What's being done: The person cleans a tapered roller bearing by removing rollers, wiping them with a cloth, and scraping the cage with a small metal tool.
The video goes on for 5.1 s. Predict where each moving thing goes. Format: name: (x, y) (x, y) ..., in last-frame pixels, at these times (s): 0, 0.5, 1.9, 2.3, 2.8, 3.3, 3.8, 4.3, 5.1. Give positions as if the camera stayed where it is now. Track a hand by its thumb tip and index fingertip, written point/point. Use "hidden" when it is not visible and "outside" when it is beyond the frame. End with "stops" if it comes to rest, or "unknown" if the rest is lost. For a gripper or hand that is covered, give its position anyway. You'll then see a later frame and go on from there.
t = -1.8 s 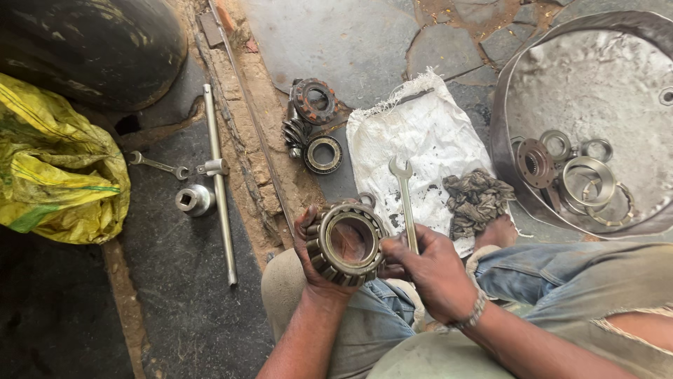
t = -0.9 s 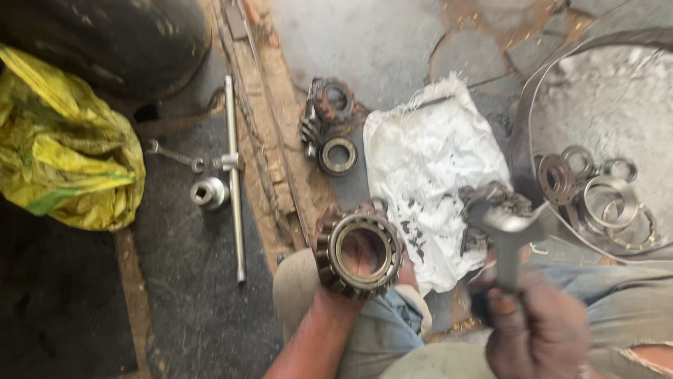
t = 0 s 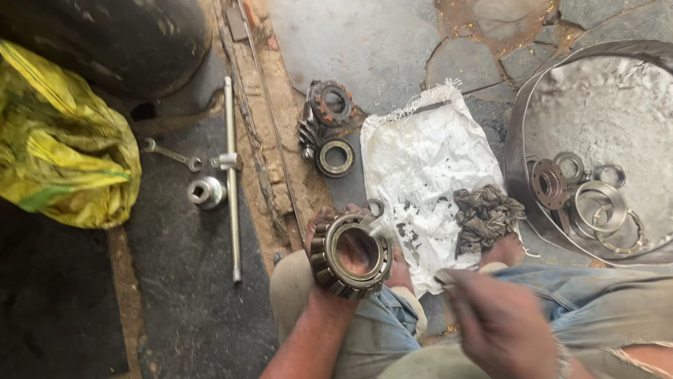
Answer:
tapered roller bearing inner race: (355, 253) (364, 252) (374, 256) (381, 267) (392, 273) (408, 252) (411, 253) (415, 258) (421, 260)
slotted steel bearing cage: (351, 255) (359, 254) (370, 256) (377, 267) (387, 273) (408, 252) (411, 253) (415, 258) (421, 260)
silver open-ended wrench: (419, 263) (489, 268) (423, 199) (406, 214) (405, 217) (424, 189) (424, 195) (416, 204) (455, 194)
left hand: (326, 204)/(357, 204) (331, 203)/(359, 208) (343, 203)/(370, 216) (348, 208)/(369, 226) (350, 218)/(376, 229) (406, 237)/(396, 218) (412, 237)/(401, 224) (414, 249)/(401, 228) (418, 251)/(405, 229)
right hand: (451, 293)/(448, 273) (504, 283)/(494, 277) (399, 244)/(398, 229) (394, 249)/(390, 237) (401, 253)/(406, 246) (422, 233)/(434, 229) (424, 238)/(437, 232) (423, 242)/(438, 237) (449, 214)/(445, 208)

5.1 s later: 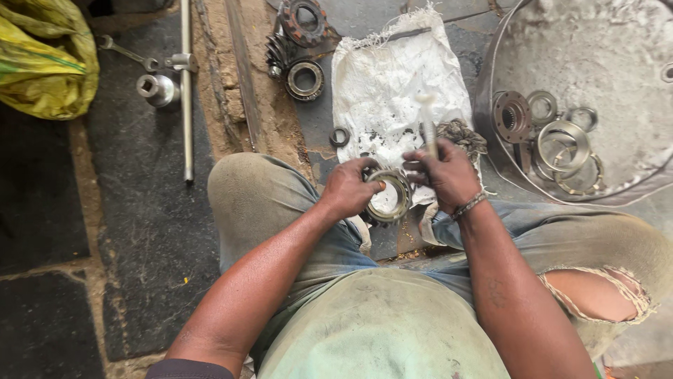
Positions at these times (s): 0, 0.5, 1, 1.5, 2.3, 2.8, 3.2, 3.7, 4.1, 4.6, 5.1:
tapered roller bearing inner race: (386, 196) (383, 181) (377, 183) (373, 173) (374, 167) (376, 161) (379, 164) (377, 166) (372, 161) (366, 163) (367, 166)
slotted steel bearing cage: (386, 196) (383, 181) (377, 181) (373, 172) (372, 165) (374, 159) (377, 162) (376, 164) (370, 159) (364, 161) (365, 164)
silver open-ended wrench: (429, 134) (464, 146) (438, 166) (421, 180) (401, 196) stops
small thin scraping tool: hidden hidden hidden hidden hidden (435, 134) (418, 166) (415, 166) (399, 157) (396, 163) (400, 168)
left hand: (384, 185)/(375, 165) (375, 172)/(369, 157) (377, 182)/(370, 167) (367, 168)/(359, 149) (367, 163)/(357, 147) (369, 154)/(358, 136) (373, 157)/(360, 137) (371, 159)/(361, 139) (364, 158)/(352, 139) stops
right hand: (419, 150)/(416, 145) (468, 173)/(459, 175) (451, 187)/(450, 190) (416, 180)/(420, 176) (417, 189)/(422, 184) (441, 150)/(445, 143) (436, 190)/(426, 169) (430, 180)/(418, 161) (414, 178)/(401, 154) (411, 185)/(397, 164) (398, 184)/(391, 162)

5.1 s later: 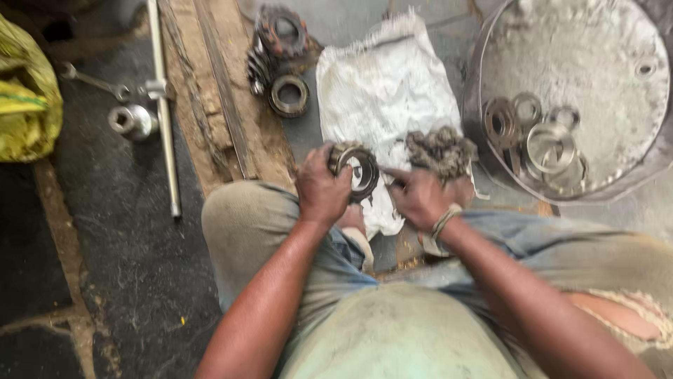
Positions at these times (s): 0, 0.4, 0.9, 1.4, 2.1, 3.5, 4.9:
tapered roller bearing inner race: (354, 173) (361, 178) (356, 169) (373, 182) (374, 182) (381, 181) (377, 187)
slotted steel bearing cage: (352, 171) (359, 176) (356, 167) (373, 182) (374, 182) (383, 180) (377, 187)
small thin scraping tool: (388, 172) (391, 172) (359, 167) (410, 158) (417, 157) (423, 152) (421, 165)
left hand: (347, 168)/(333, 147) (353, 172)/(340, 150) (348, 165)/(334, 146) (366, 175)/(351, 154) (366, 176)/(352, 153) (358, 159)/(364, 158) (356, 158)/(374, 150)
right hand: (387, 188)/(378, 166) (407, 187)/(391, 168) (370, 191)/(366, 166) (397, 173)/(392, 160) (394, 183)/(397, 161) (405, 174)/(401, 173) (371, 193)/(374, 160)

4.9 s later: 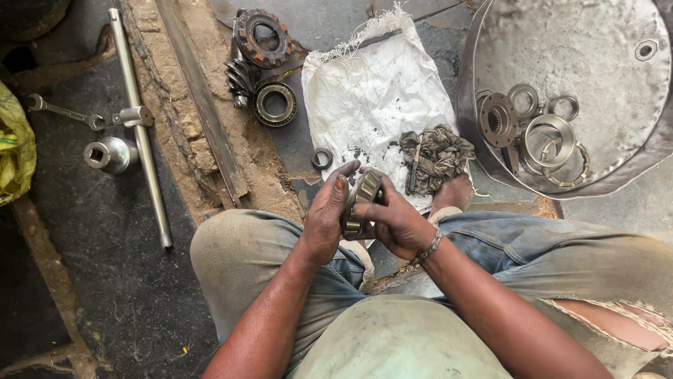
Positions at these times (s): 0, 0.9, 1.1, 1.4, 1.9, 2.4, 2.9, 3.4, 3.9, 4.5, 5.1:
tapered roller bearing inner race: (362, 204) (368, 203) (361, 201) (353, 193) (372, 174) (382, 41) outside (378, 113) (369, 70) (343, 48) (321, 30)
slotted steel bearing cage: (362, 204) (368, 203) (361, 201) (352, 191) (374, 174) (382, 41) outside (376, 113) (369, 70) (343, 48) (321, 30)
left hand: (338, 178)/(357, 165) (355, 193)/(355, 166) (332, 181)/(350, 166) (329, 171)/(333, 157) (237, 119)/(217, 93) (254, 147)/(233, 122) (254, 148)/(236, 127) (255, 151)/(236, 130) (253, 149)/(235, 129) (254, 145)/(235, 127) (253, 138)/(233, 119)
right hand: (356, 211)/(359, 174) (389, 167)/(357, 182) (385, 168)/(360, 179) (381, 167)/(360, 171) (400, 153)/(382, 156) (402, 53)/(395, 41) outside (406, 96)/(388, 105) (383, 53)/(371, 59) (319, 19)/(315, 9) (322, 36)/(325, 31)

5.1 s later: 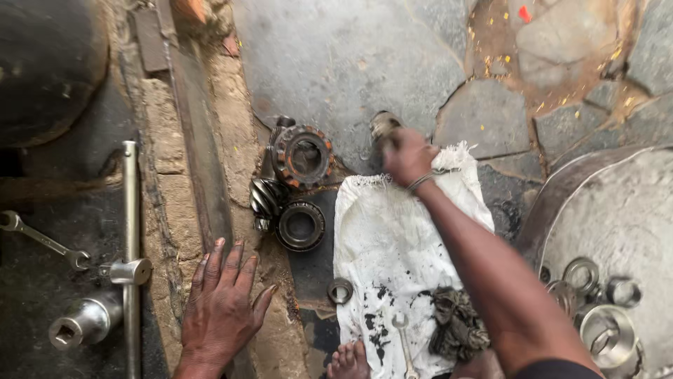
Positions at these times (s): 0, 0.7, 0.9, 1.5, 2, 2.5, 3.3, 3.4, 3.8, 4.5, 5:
tapered roller bearing inner race: (386, 137) (389, 149) (398, 170) (393, 269) (401, 368) outside outside outside outside outside outside
slotted steel bearing cage: (386, 137) (389, 149) (398, 170) (394, 266) (401, 368) outside outside outside outside outside outside
left hand: (271, 290)/(252, 251) (275, 291)/(254, 249) (276, 287)/(257, 245) (275, 302)/(246, 260) outside/(385, 315) (354, 370)/(389, 326) (379, 355)/(376, 337) (375, 347)/(376, 342) (365, 350)/(383, 324) outside/(386, 337) outside/(395, 356)
right hand: (386, 146)/(390, 139) (378, 170)/(384, 149) (384, 196)/(387, 174) (440, 245)/(412, 254) (441, 340)/(403, 327) outside/(399, 360) (419, 376)/(385, 349) outside/(387, 349) outside/(379, 331) (435, 351)/(378, 337) outside/(379, 354)

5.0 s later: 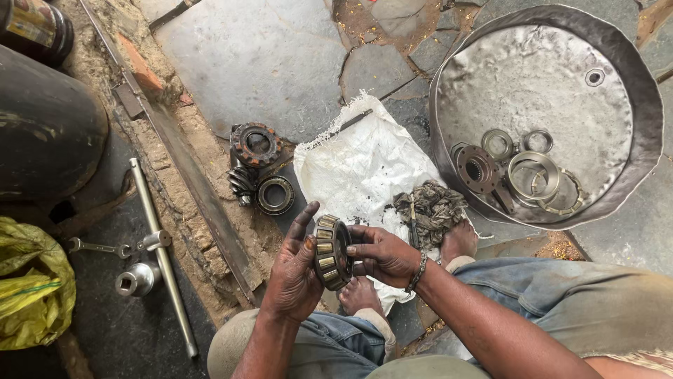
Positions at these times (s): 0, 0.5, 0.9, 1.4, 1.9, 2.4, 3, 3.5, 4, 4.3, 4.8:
tapered roller bearing inner race: (333, 253) (309, 247) (312, 246) (315, 249) (314, 252) (295, 234) (299, 222) (310, 224) stops
slotted steel bearing cage: (331, 253) (311, 248) (316, 246) (322, 250) (362, 220) (382, 203) (392, 197) (395, 197) (388, 192) (393, 186) (417, 187)
left hand: (312, 239)/(315, 205) (283, 229)/(283, 212) (310, 233)/(290, 216) (298, 230)/(290, 212) (330, 258)/(296, 218) (298, 222)/(290, 209) (277, 210)/(294, 208) (289, 208)/(302, 207) (285, 207)/(297, 213) stops
right hand: (348, 248)/(333, 234) (324, 279)/(327, 251) (333, 271)/(341, 238) (326, 284)/(336, 243) (371, 224)/(371, 207) (384, 204)/(386, 196) (397, 197)/(400, 193) (410, 196)/(400, 198) (402, 192)/(389, 192) (411, 185)/(400, 186) (429, 183)/(429, 181)

